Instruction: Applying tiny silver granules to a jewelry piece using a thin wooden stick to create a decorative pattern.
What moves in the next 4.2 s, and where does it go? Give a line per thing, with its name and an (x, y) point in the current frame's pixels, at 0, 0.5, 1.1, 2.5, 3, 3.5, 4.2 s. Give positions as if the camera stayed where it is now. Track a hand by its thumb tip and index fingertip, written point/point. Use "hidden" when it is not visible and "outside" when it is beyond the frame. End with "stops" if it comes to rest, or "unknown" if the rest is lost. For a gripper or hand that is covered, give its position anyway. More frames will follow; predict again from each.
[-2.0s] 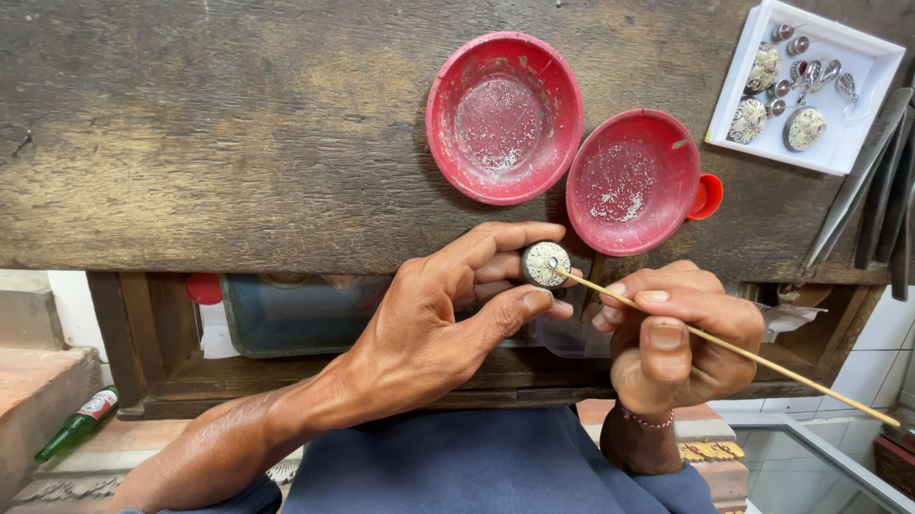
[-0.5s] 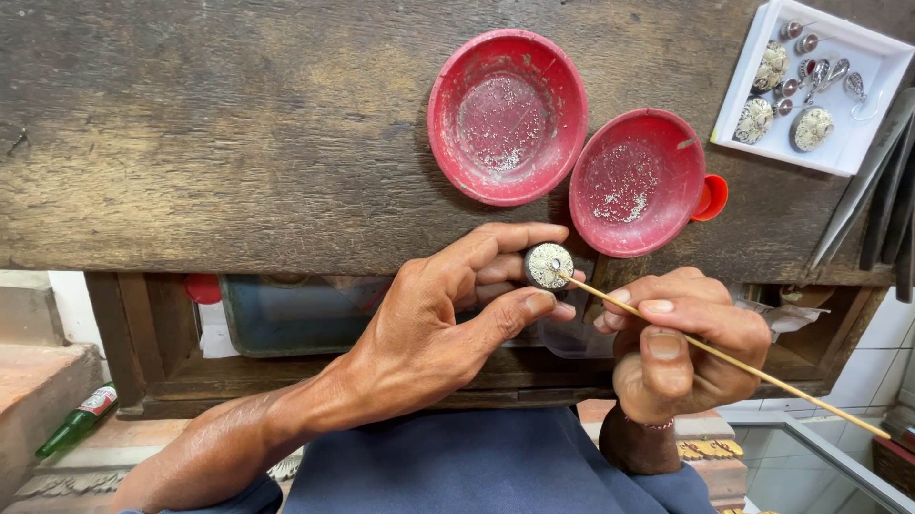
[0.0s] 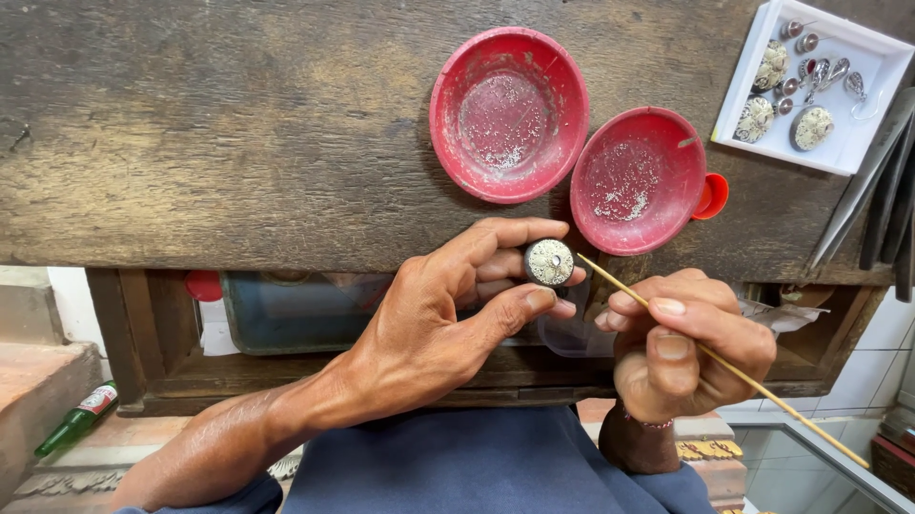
thin wooden stick: (722, 360) (722, 359) (736, 357) (739, 353) (738, 354) (739, 356) (771, 355)
left hand: (550, 298)/(566, 229) (549, 294)/(566, 229) (541, 293)/(572, 220) (549, 310)/(546, 254) (551, 318)/(541, 258) (551, 309)/(555, 246) (551, 305)/(558, 243)
right hand: (669, 326)/(672, 312) (674, 328)/(677, 313) (685, 325)/(692, 309) (691, 314)/(697, 305) (688, 313)/(692, 303) (689, 314)/(697, 303) (739, 322)/(748, 307)

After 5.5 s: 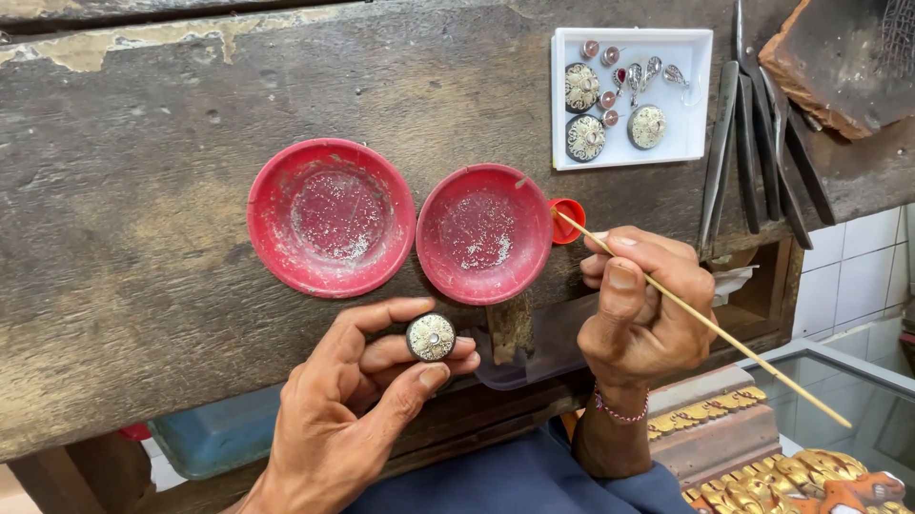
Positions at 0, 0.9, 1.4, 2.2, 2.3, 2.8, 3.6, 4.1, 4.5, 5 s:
round ornate silver jewelry piece: (430, 337) (429, 336) (419, 332) stops
thin wooden stick: (702, 318) (713, 325) (662, 355) (617, 373) (616, 375) (608, 379) (606, 379) (599, 379) stops
right hand: (628, 264)/(631, 247) (645, 272)/(646, 259) (613, 332)/(614, 309) (548, 355)/(542, 333) (546, 358)/(544, 336) (539, 359)/(535, 338) (534, 358)/(529, 339) stops

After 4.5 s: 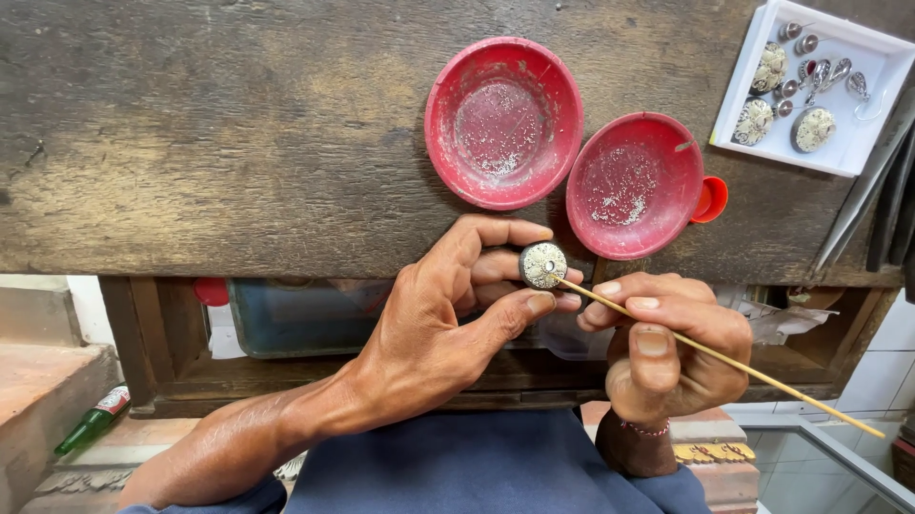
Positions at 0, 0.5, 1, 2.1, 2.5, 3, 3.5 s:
thin wooden stick: (719, 357) (720, 358) (721, 356) (819, 301) (805, 296) (817, 312) (744, 368)
right hand: (650, 318)/(647, 307) (650, 320)/(645, 306) (654, 322)/(651, 310) (736, 250)/(722, 245) (722, 252)/(711, 243) (736, 262)/(730, 257) (669, 329)/(664, 312)

